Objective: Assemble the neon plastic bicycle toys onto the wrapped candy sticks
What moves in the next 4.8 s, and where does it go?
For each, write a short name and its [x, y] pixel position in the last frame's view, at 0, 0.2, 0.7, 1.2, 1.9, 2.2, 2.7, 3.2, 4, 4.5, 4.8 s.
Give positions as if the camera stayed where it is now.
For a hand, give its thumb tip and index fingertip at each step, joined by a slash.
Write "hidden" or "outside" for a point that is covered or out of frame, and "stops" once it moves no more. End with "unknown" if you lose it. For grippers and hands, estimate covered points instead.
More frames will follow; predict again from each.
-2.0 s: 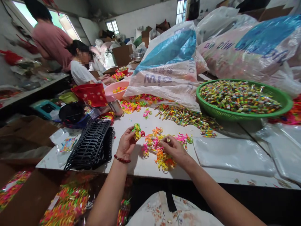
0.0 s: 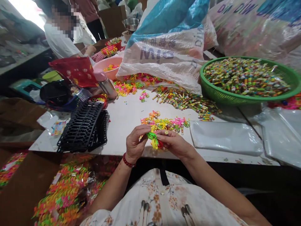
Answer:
green and yellow toy bicycle: [153, 139] [154, 141] [160, 139] [156, 138] [156, 141] [157, 141] [156, 142] [158, 144] [143, 129] [135, 130] [135, 135]
red and green toy bicycle: [160, 144] [161, 146] [164, 148] [163, 140] hidden hidden hidden hidden [163, 129] [126, 115] [126, 115]
wrapped candy stick: [166, 133] [165, 134] [168, 133] [170, 131] [171, 135] [172, 135] [172, 135] [171, 134] [173, 122] [149, 119] [144, 136]
left hand: [150, 137]/[151, 131] [151, 139]/[153, 134] [153, 141]/[157, 136] [151, 133]/[150, 127] [155, 137]/[152, 133] [155, 137]/[151, 132] [154, 137]/[150, 133] [155, 138]/[152, 135] [144, 131]/[140, 129] [136, 132]/[134, 130] [132, 128]/[137, 130]
right hand: [157, 137]/[156, 139] [157, 139]/[157, 141] [160, 142]/[156, 144] [160, 131]/[159, 132] [160, 134]/[159, 134] [162, 134]/[159, 133] [161, 134]/[160, 135] [161, 135]/[161, 135] [163, 123]/[164, 125] [140, 119]/[140, 119] [142, 135]/[134, 130]

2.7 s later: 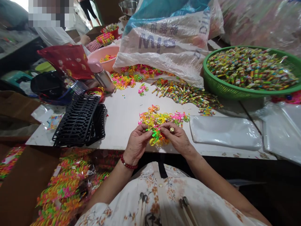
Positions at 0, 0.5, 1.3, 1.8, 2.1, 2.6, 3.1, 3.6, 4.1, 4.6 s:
green and yellow toy bicycle: [155, 137] [157, 139] [141, 124] [134, 125] [134, 130] [135, 132] [140, 131] [142, 133] [144, 130] hidden
red and green toy bicycle: hidden hidden [162, 124] [122, 109] [122, 109] [122, 109] [122, 109] [122, 109] [122, 109] [130, 106]
wrapped candy stick: [172, 130] [171, 129] [172, 117] [148, 113] [143, 131] [153, 130] [147, 130] [147, 131] [146, 132] hidden
left hand: [153, 132]/[148, 128] [154, 133]/[150, 129] [143, 126]/[139, 123] [134, 127]/[132, 125] [130, 123]/[135, 124] [133, 123]/[133, 130] [139, 124]/[138, 131] [141, 124]/[139, 132] [142, 121]/[141, 131] [132, 108]/[128, 109]
right hand: [161, 129]/[159, 129] [160, 130]/[160, 130] [162, 117]/[164, 119] [139, 114]/[138, 114] [141, 130]/[133, 124] [142, 133]/[145, 135] [144, 132]/[143, 132] [146, 133]/[146, 133] [147, 133]/[145, 135] [174, 106]/[174, 107]

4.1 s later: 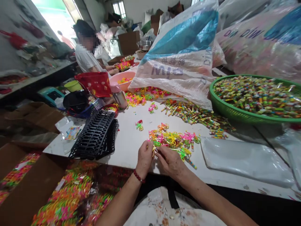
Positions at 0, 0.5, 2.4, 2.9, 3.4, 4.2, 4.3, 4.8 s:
red and green toy bicycle: [139, 125] [142, 123] [159, 143] [143, 131] hidden hidden hidden hidden
pink toy bicycle: [152, 108] [152, 108] [152, 108] [152, 108] [154, 105] [134, 111] [131, 112] [131, 112]
wrapped candy stick: hidden hidden [164, 146] [146, 133] hidden hidden hidden hidden
left hand: [153, 139]/[152, 149] [143, 124]/[139, 125] [156, 137]/[154, 142] [142, 125]/[143, 130] [153, 108]/[151, 110] [145, 109]/[144, 108] [149, 105]/[147, 105] [158, 103]/[155, 106]
right hand: [158, 152]/[156, 154] [184, 126]/[184, 127] [163, 149]/[159, 146] [177, 127]/[177, 126] [186, 121]/[183, 118] [184, 140]/[181, 143] [186, 141]/[182, 143] [184, 135]/[179, 135]

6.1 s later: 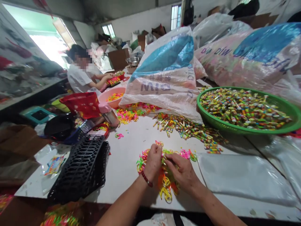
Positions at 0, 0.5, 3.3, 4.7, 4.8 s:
tangled bunch of neon toy bicycles: [127, 116] [128, 114] [135, 143] stops
yellow toy bicycle: hidden hidden [148, 159] [154, 173] [154, 173]
left hand: [161, 147]/[161, 152] [138, 114]/[133, 110] [152, 160]/[146, 150] [152, 159]/[152, 159] [152, 159]/[153, 159]
right hand: [166, 160]/[162, 161] [195, 156]/[192, 151] [167, 156]/[166, 157] [159, 174]/[156, 170] [159, 176]/[156, 172]

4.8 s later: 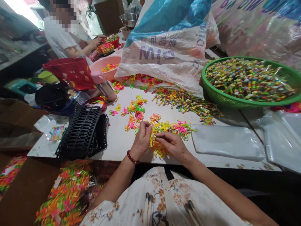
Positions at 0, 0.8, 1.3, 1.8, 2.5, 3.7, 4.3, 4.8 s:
yellow toy bicycle: [152, 138] [155, 138] [156, 139] [156, 134] [143, 129] hidden hidden hidden
pink and yellow toy bicycle: hidden hidden hidden hidden hidden [141, 127] [148, 132] [149, 136]
wrapped candy stick: [159, 137] [159, 135] [159, 141] [161, 134] [147, 136] hidden hidden hidden
wrapped candy stick: hidden hidden hidden hidden hidden [158, 125] [157, 130] [155, 133]
right hand: [158, 140]/[155, 137] [161, 138]/[158, 134] [163, 145]/[157, 142] [162, 136]/[160, 134] [171, 128]/[168, 127] [157, 128]/[154, 124] [155, 132]/[154, 130] [155, 136]/[152, 134]

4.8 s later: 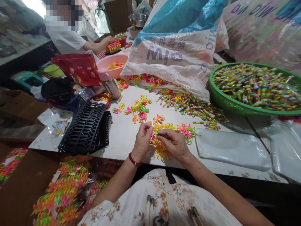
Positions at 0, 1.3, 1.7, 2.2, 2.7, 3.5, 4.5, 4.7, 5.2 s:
pink toy bicycle with yellow wheels: hidden hidden [124, 108] [138, 118] [139, 121] hidden [144, 127] [149, 128] [159, 134]
wrapped candy stick: hidden hidden hidden [168, 119] [163, 132] [165, 139] [164, 136] [165, 132] [165, 132]
left hand: [152, 127]/[151, 129] [125, 114]/[125, 107] [128, 111]/[127, 108] [136, 118]/[135, 118] [142, 124]/[138, 123] [141, 116]/[139, 115] [146, 116]/[147, 118] [151, 120]/[155, 121] [160, 122]/[159, 127]
right hand: [158, 137]/[156, 135] [181, 113]/[181, 111] [184, 106]/[183, 105] [170, 120]/[166, 119] [163, 134]/[163, 132] [166, 141]/[161, 139] [165, 137]/[161, 134] [166, 135]/[163, 131] [166, 134]/[163, 132]

